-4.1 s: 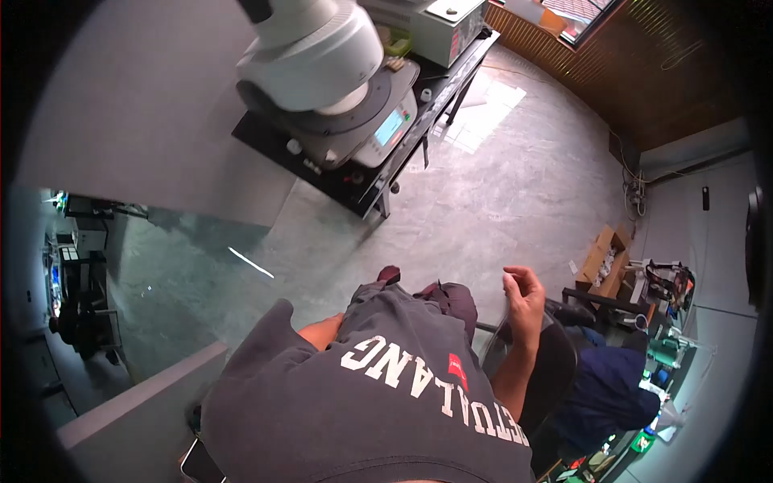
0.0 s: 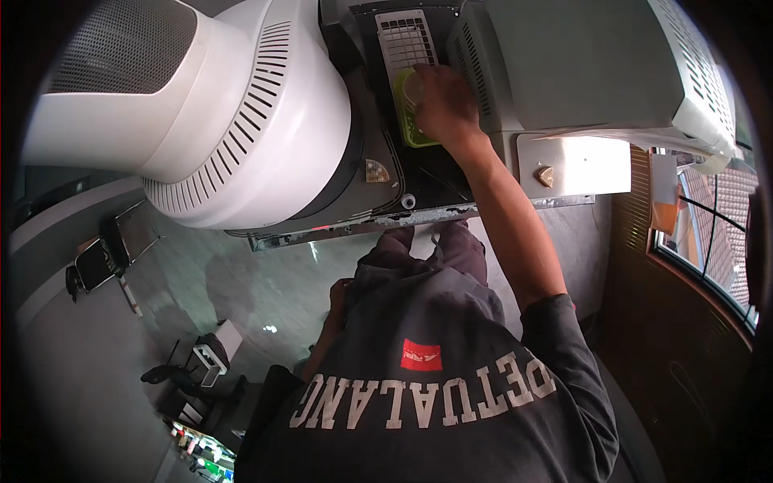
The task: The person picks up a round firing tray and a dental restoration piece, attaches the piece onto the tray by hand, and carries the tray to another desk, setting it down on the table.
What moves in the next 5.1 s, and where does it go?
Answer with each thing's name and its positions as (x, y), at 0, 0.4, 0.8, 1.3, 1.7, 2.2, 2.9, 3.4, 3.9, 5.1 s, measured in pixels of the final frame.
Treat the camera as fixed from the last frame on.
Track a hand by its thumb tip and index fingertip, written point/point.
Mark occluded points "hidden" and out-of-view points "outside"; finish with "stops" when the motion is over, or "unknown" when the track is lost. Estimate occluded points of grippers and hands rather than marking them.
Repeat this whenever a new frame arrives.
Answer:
round beige firing tray: (420, 88) (442, 125) (437, 248) (428, 257) (419, 255) (410, 254) (412, 258) (412, 254) (414, 251) (421, 255)
small white rectangular pad: hidden hidden (436, 128) (436, 128) (427, 125) (427, 127) (424, 87) stops
left hand: (350, 280)/(352, 279) (357, 269)/(361, 268) (413, 253)/(425, 238) (419, 259)/(424, 241) (407, 258)/(410, 243) (398, 258)/(400, 244) (401, 262)/(404, 244) (402, 258)/(405, 240) (405, 256)/(408, 243) (412, 259)/(413, 244)
right hand: (428, 102)/(421, 72) (443, 145)/(446, 87) (442, 268)/(440, 212) (434, 280)/(424, 229) (439, 135)/(446, 125) (441, 129)/(445, 117) (438, 84)/(443, 74) (443, 77)/(444, 70) (446, 155)/(447, 124) (434, 157)/(434, 150)

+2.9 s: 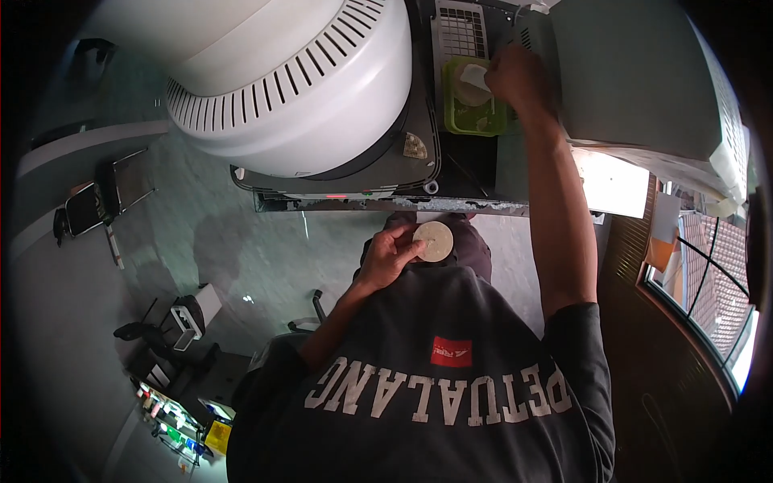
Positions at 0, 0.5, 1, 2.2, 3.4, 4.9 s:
right hand: (492, 77)/(497, 69) (500, 72)/(500, 66) (488, 145)/(492, 117) (475, 145)/(474, 139) (479, 122)/(480, 120) (478, 208)/(479, 205)

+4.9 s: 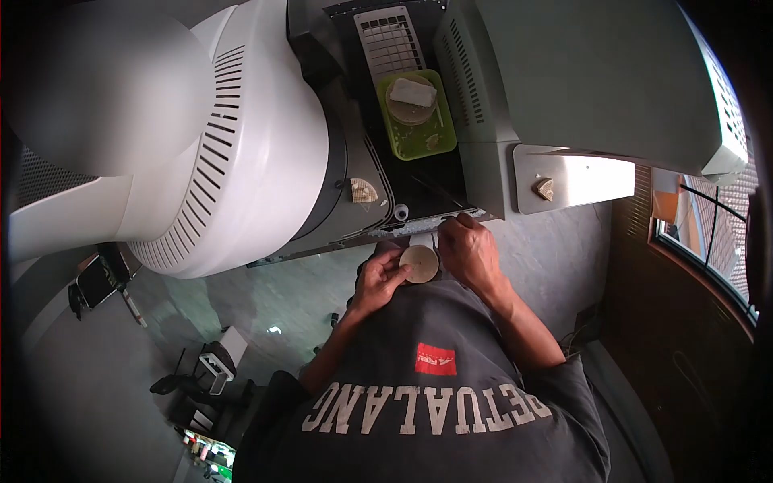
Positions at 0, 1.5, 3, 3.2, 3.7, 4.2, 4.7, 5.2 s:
round beige firing tray: (419, 263) (411, 267) (413, 274) (420, 272) (437, 271) stops
thin firing pin: hidden hidden hidden (439, 207) (496, 238) hidden hidden hidden
left hand: (408, 268)/(407, 254) (400, 273)/(400, 256) (403, 281)/(404, 262) (409, 278)/(409, 259) (427, 277)/(428, 255) stops
right hand: (444, 233)/(444, 230) (422, 128)/(424, 130) (428, 153)/(426, 145) (449, 210)/(450, 204) (502, 244)/(506, 241) (565, 209)/(573, 195) (564, 201)/(575, 185) (569, 210)/(568, 201)

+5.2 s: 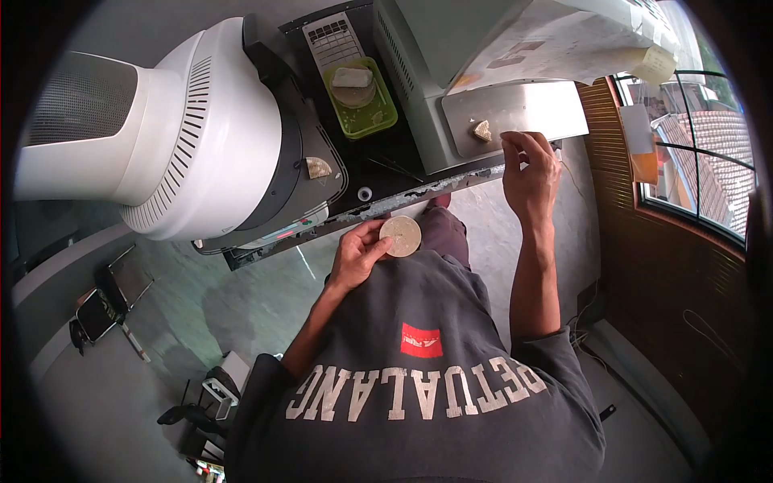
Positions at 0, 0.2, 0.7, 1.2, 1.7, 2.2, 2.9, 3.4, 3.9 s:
round beige firing tray: (400, 235) (401, 236) (399, 236) (399, 235) (408, 206) (426, 185) (466, 178) (421, 229) (385, 239)
thin firing pin: hidden hidden hidden hidden (502, 168) (510, 172) (518, 158) (448, 178) (406, 198)
left hand: (389, 239)/(390, 222) (390, 240)/(390, 221) (389, 240)/(389, 222) (389, 239)/(389, 221) (397, 212)/(395, 191) (416, 193)/(408, 169) (447, 185)/(446, 156) (410, 236)/(400, 206) (376, 245)/(367, 217)
right hand: (508, 142)/(505, 134) (504, 142)/(503, 129) (500, 141)/(504, 119) (509, 143)/(509, 131) (508, 172)/(508, 165) (518, 176)/(519, 168) (528, 164)/(529, 156) (458, 178)/(452, 172) (419, 196)/(411, 194)

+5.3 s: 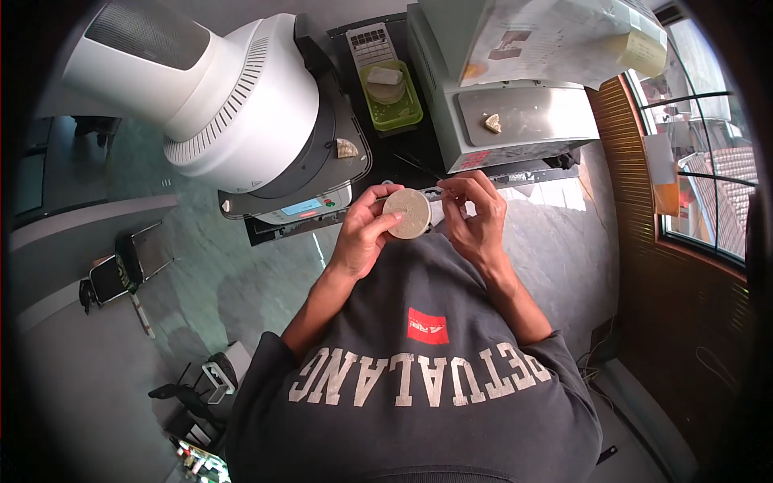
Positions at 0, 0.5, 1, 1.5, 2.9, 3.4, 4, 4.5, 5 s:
round beige firing tray: (406, 214) (427, 220) (431, 205) (428, 207) (424, 207) (419, 206) (420, 200) (375, 99) (399, 98)
thin firing pin: (438, 188) (457, 179) (469, 181) hidden hidden hidden hidden hidden hidden
left hand: (399, 213)/(401, 189) (422, 222)/(422, 199) (428, 203)/(428, 182) (424, 213)/(426, 183) (420, 209)/(417, 182) (415, 208)/(413, 182) (414, 199)/(411, 174) (374, 101)/(365, 85) (390, 98)/(394, 88)
right hand: (449, 193)/(443, 184) (464, 183)/(463, 175) (478, 183)/(473, 177) (447, 212)/(442, 202) (504, 116)/(500, 112) (502, 115)/(499, 110) (515, 130)/(518, 124) (515, 159)/(518, 154) (532, 175)/(535, 170)

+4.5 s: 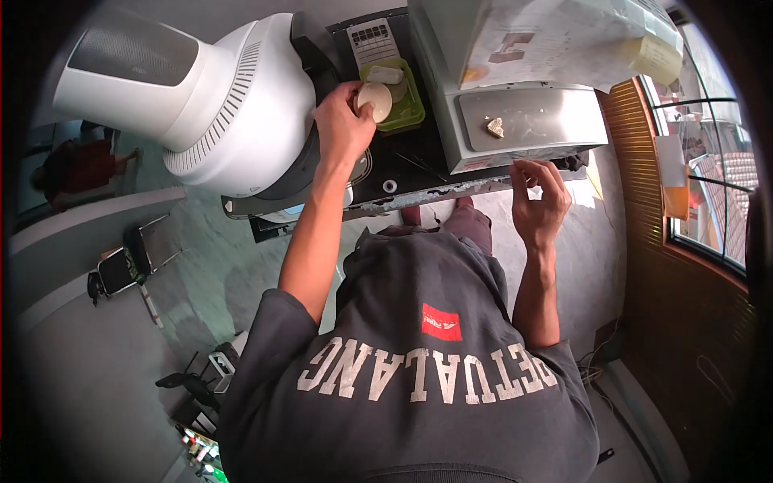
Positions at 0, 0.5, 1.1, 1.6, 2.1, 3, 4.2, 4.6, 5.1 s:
round beige firing tray: (373, 101) (400, 99) (401, 103) (407, 98) stops
triangular honeycomb piece with dental restoration: (494, 127) (494, 127) (494, 127) (494, 127) (492, 126) (522, 143) (520, 146) (511, 146) (516, 156)
left hand: (372, 104)/(363, 87) (390, 99)/(394, 88) (387, 93)/(392, 85) (465, 120)/(458, 109) (504, 138)/(496, 118) (536, 156)/(528, 138) (540, 166)/(529, 136) (532, 163)/(519, 137) (531, 170)/(525, 143)
right hand: (516, 167)/(519, 163) (534, 184)/(537, 180) (535, 181)/(539, 175) (542, 173)/(544, 167) (549, 166)/(552, 162) (544, 167)/(532, 151) (550, 173)/(534, 150) (548, 164)/(550, 160) (546, 168)/(551, 165)

